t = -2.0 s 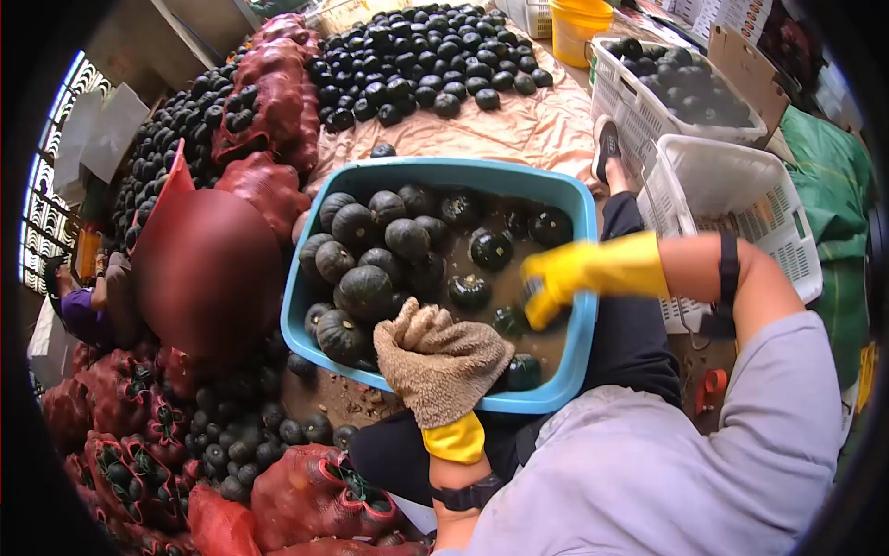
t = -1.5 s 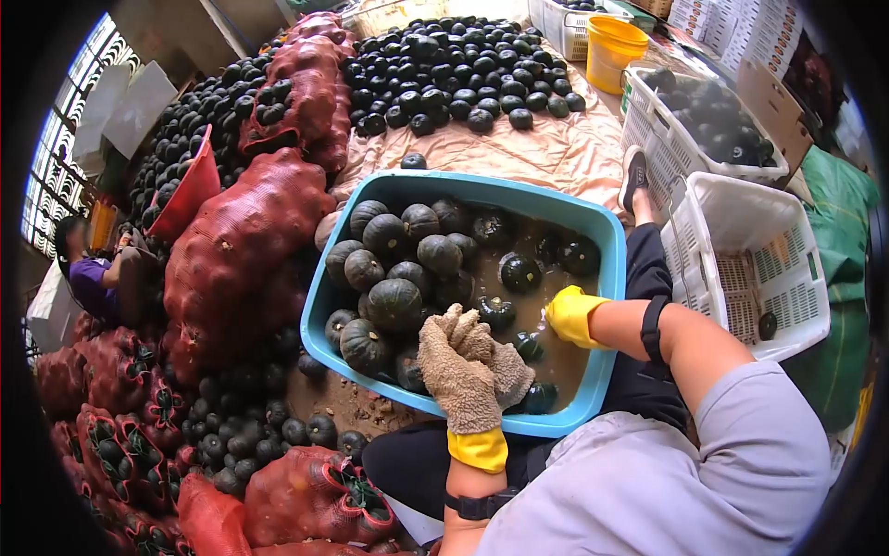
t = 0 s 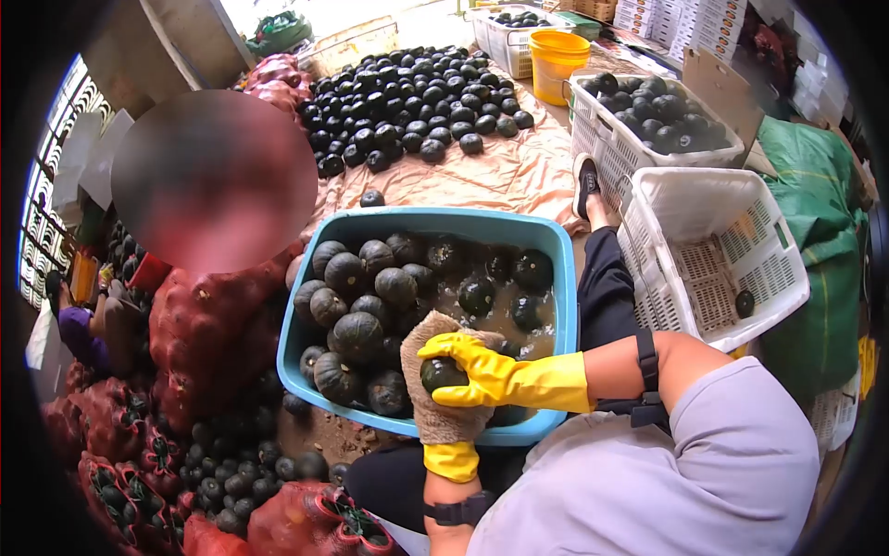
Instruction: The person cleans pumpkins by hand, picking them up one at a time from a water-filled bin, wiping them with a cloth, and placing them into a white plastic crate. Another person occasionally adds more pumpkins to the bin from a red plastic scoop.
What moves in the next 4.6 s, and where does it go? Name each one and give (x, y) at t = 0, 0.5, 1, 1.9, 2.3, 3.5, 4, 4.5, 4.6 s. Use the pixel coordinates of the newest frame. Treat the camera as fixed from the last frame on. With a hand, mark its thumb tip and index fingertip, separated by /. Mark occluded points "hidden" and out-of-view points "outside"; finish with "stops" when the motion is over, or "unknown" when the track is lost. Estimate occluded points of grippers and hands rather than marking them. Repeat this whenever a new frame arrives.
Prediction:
beige fuzzy cloth: (442, 396) (423, 398) (420, 404) (428, 403) (426, 401) (414, 403) (423, 398) stops
dark green pumpkin: (443, 374) (436, 372) (449, 378) (441, 364) (436, 360) (489, 354) (492, 347) (495, 340) (383, 149)
left hand: (489, 362)/(457, 332) (469, 371)/(438, 337) (478, 376)/(437, 341) (471, 365)/(418, 340) (473, 364)/(415, 337) (463, 373)/(421, 353) (434, 361)/(411, 353) (429, 357)/(415, 355) (438, 362)/(421, 358)
right hand: (439, 374)/(425, 334) (428, 379)/(412, 353) (451, 384)/(428, 352) (438, 349)/(435, 334) (453, 295)/(437, 279) (489, 350)/(486, 326) (491, 350)/(482, 329) (481, 340)/(476, 343) (416, 234)/(401, 237)

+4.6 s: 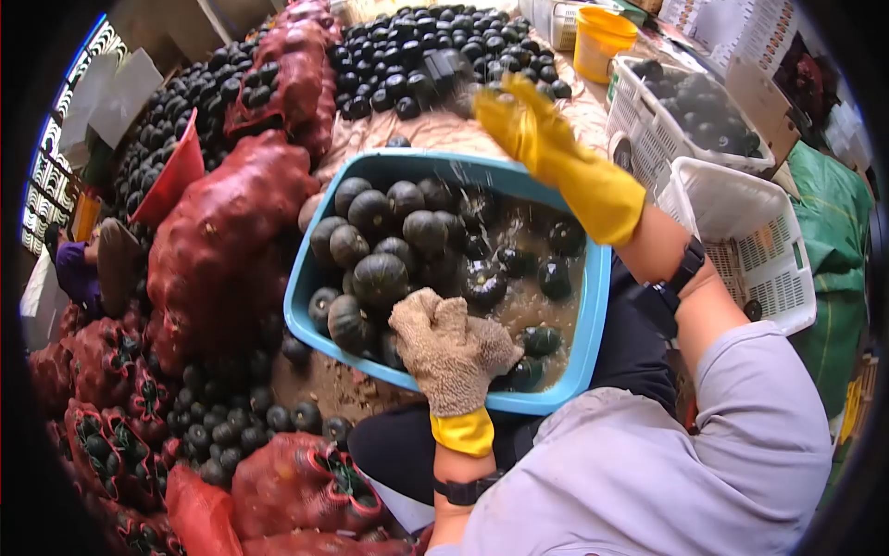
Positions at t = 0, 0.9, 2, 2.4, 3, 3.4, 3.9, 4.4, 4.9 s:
beige fuzzy cloth: (449, 350) (441, 348) (453, 357) (450, 360) (464, 361) (458, 361) (459, 347) (470, 337) (470, 345)
dark green pumpkin: hidden (491, 295) (478, 319) (482, 331) (469, 312) (479, 314) (480, 299) (508, 299) (501, 303)
left hand: (473, 315)/(456, 309) (450, 306)/(434, 309) (505, 336)/(466, 295) (513, 340)/(466, 299) (512, 322)/(461, 297) (510, 327)/(469, 300) (498, 309)/(458, 277) (505, 316)/(476, 274) (501, 327)/(470, 276)
right hand: (471, 172)/(450, 176) (478, 305)/(481, 289) (471, 319)/(458, 295) (484, 343)/(470, 299) (468, 319)/(466, 289) (481, 329)/(470, 285) (472, 314)/(477, 269) (522, 275)/(499, 267) (506, 293)/(489, 280)

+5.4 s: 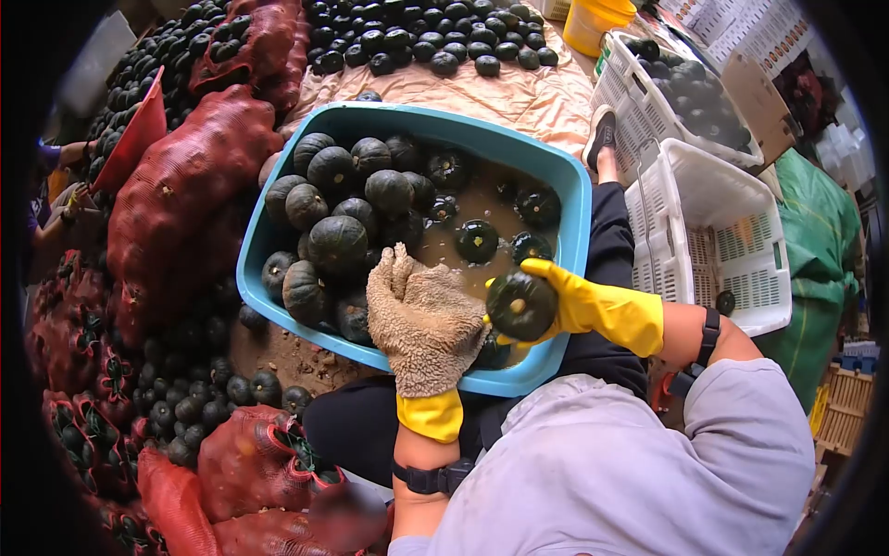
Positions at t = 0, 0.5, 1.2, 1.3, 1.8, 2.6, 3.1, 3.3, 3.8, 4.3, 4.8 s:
beige fuzzy cloth: (422, 322) (420, 323) (414, 322) (406, 326) (414, 334) (411, 333) (421, 341) (419, 334) (419, 325) (425, 318) (432, 333)
dark green pumpkin: (521, 304) (483, 149) hidden hidden hidden hidden hidden hidden hidden hidden hidden
dark green pumpkin with yellow patch: hidden hidden (501, 270) (473, 284) (449, 272) (459, 308) (450, 297) (458, 300) (446, 280) (464, 276) (520, 180)
left hand: (462, 292)/(421, 254) (445, 284)/(403, 256) (420, 277)/(394, 253) (423, 278)/(390, 252) (456, 293)/(412, 254) (488, 323)/(441, 265) (490, 308)/(439, 260) (489, 315)/(437, 267) (475, 294)/(430, 257) (471, 300)/(430, 243) (467, 319)/(451, 286)
right hand: (521, 261)/(489, 286) (538, 147)/(502, 147) (485, 259)/(473, 250) (470, 294)/(455, 263) (443, 281)/(447, 232) (465, 320)/(442, 267) (460, 295)/(447, 267) (456, 322)/(451, 257) (436, 291)/(443, 243) (472, 262)/(458, 244) (538, 142)/(510, 152)

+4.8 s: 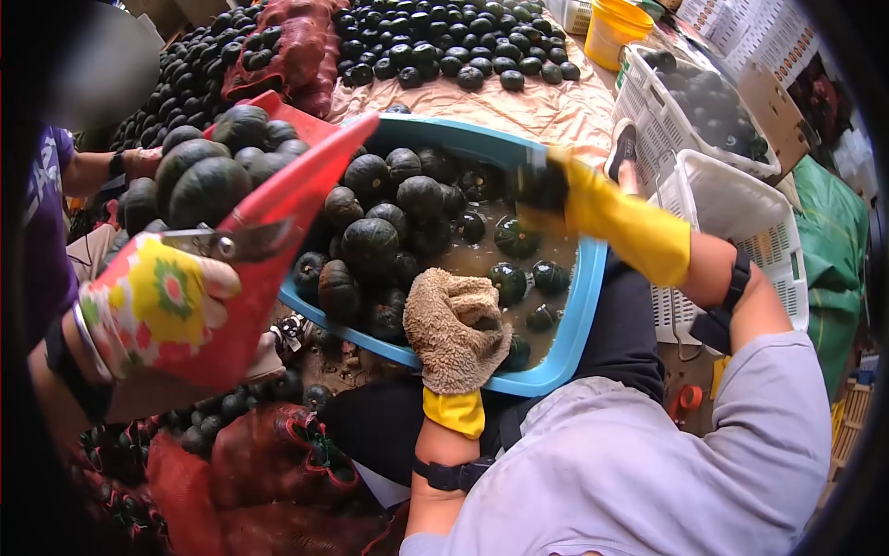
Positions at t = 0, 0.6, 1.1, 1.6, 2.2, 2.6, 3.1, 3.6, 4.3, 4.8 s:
beige fuzzy cloth: (456, 328) (476, 336) (499, 345) (530, 368) (539, 376) (545, 378) (543, 381) (502, 381) (430, 301) (447, 295)
dark green ribbed pumpkin: hidden hidden (553, 237) (562, 230) (589, 229) (605, 238) (606, 237) (607, 233) (482, 284) (485, 247)
left hand: (489, 315)/(475, 285) (517, 315)/(519, 291) (531, 332)/(517, 306) (561, 334)/(541, 299) (581, 357)/(556, 319) (582, 339)/(557, 310) (574, 361)/(576, 339) (544, 344)/(523, 308) (512, 256)/(453, 199) (510, 260)/(457, 209)
right hand: (557, 152)/(531, 162) (494, 251)/(499, 228) (565, 218)/(551, 210) (574, 220)/(570, 203) (596, 227)/(596, 202) (621, 238)/(612, 210) (627, 236)/(613, 211) (643, 224)/(604, 208) (476, 297)/(470, 224) (473, 253)/(461, 210)

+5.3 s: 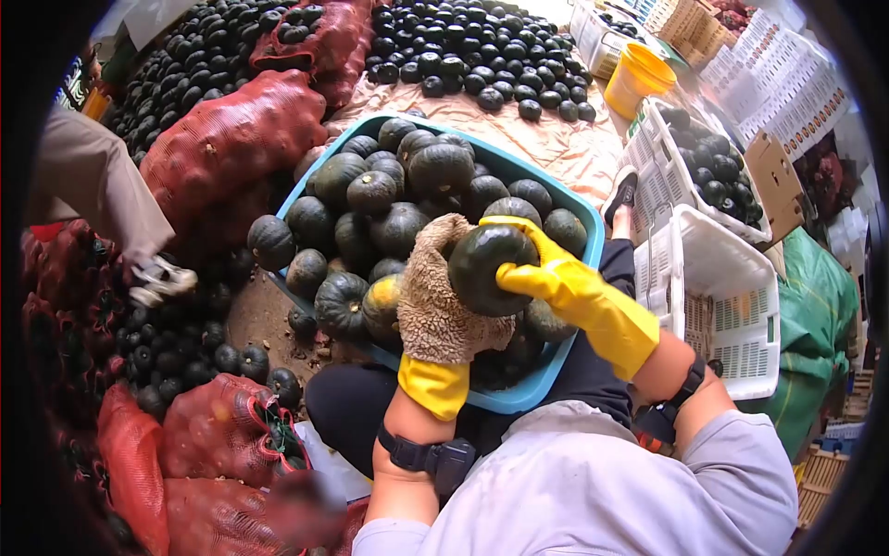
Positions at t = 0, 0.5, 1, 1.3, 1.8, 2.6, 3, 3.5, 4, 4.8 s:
beige fuzzy cloth: (442, 299) (444, 298) (440, 299) (451, 299) (457, 300) (459, 294) (472, 318) (440, 318) (440, 288) (461, 316)
dark green ribbed pumpkin: (492, 270) (487, 252) (495, 275) (476, 232) (532, 301) hidden hidden hidden hidden hidden
dark green pumpkin: (547, 320) hidden hidden hidden hidden (552, 287) (489, 203) (464, 272) (482, 316) (494, 257)
left hand: (528, 298)/(489, 218) (515, 290)/(475, 229) (502, 277)/(473, 225) (493, 253)/(446, 208) (501, 285)/(490, 241) (482, 247)/(465, 217) (497, 278)/(461, 224) (503, 297)/(462, 221) (503, 305)/(467, 232) (517, 285)/(490, 232)
right hand: (504, 264)/(486, 224) (491, 261)/(500, 217) (491, 298)/(498, 222) (480, 220)/(497, 178) (568, 267)/(511, 268) (555, 281)/(534, 260) (454, 245)/(481, 185) (447, 308)/(440, 243) (464, 340)/(472, 271) (503, 241)/(513, 196)

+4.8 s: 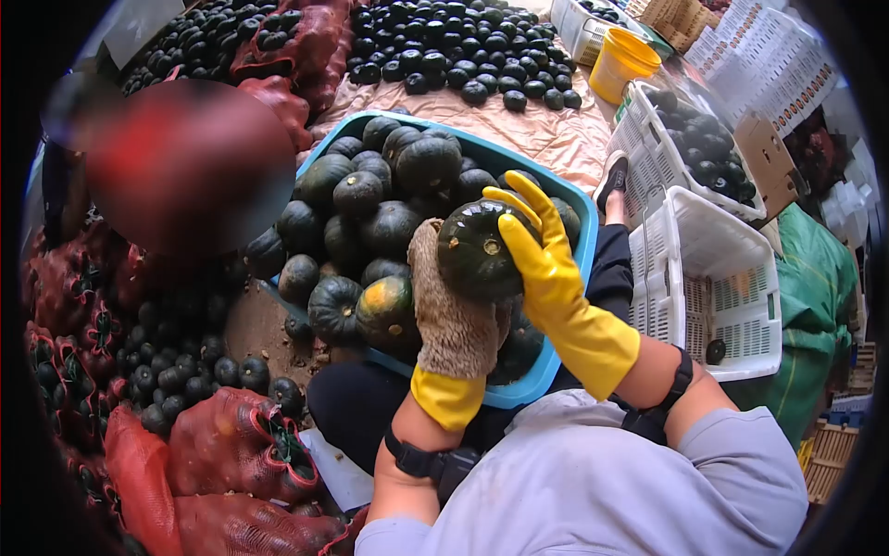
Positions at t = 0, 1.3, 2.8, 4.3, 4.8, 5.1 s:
beige fuzzy cloth: (456, 313) (440, 308) (427, 302) (427, 288) (432, 302) (428, 296)
dark green pumpkin: (486, 250) (486, 260) (471, 234) hidden hidden hidden
dark green pumpkin: (503, 213) (503, 213) hidden (498, 220) (470, 205) (464, 236)
left hand: (512, 278)/(480, 225) (496, 284)/(469, 224) (463, 260)/(425, 205) (455, 246)/(421, 203) (481, 252)/(440, 193) (500, 250)/(468, 200)
right hand: (494, 233)/(501, 186) (490, 274)/(491, 207) (469, 246)/(493, 180) (509, 219)/(495, 168) (469, 229)/(482, 181) (451, 261)/(464, 197)

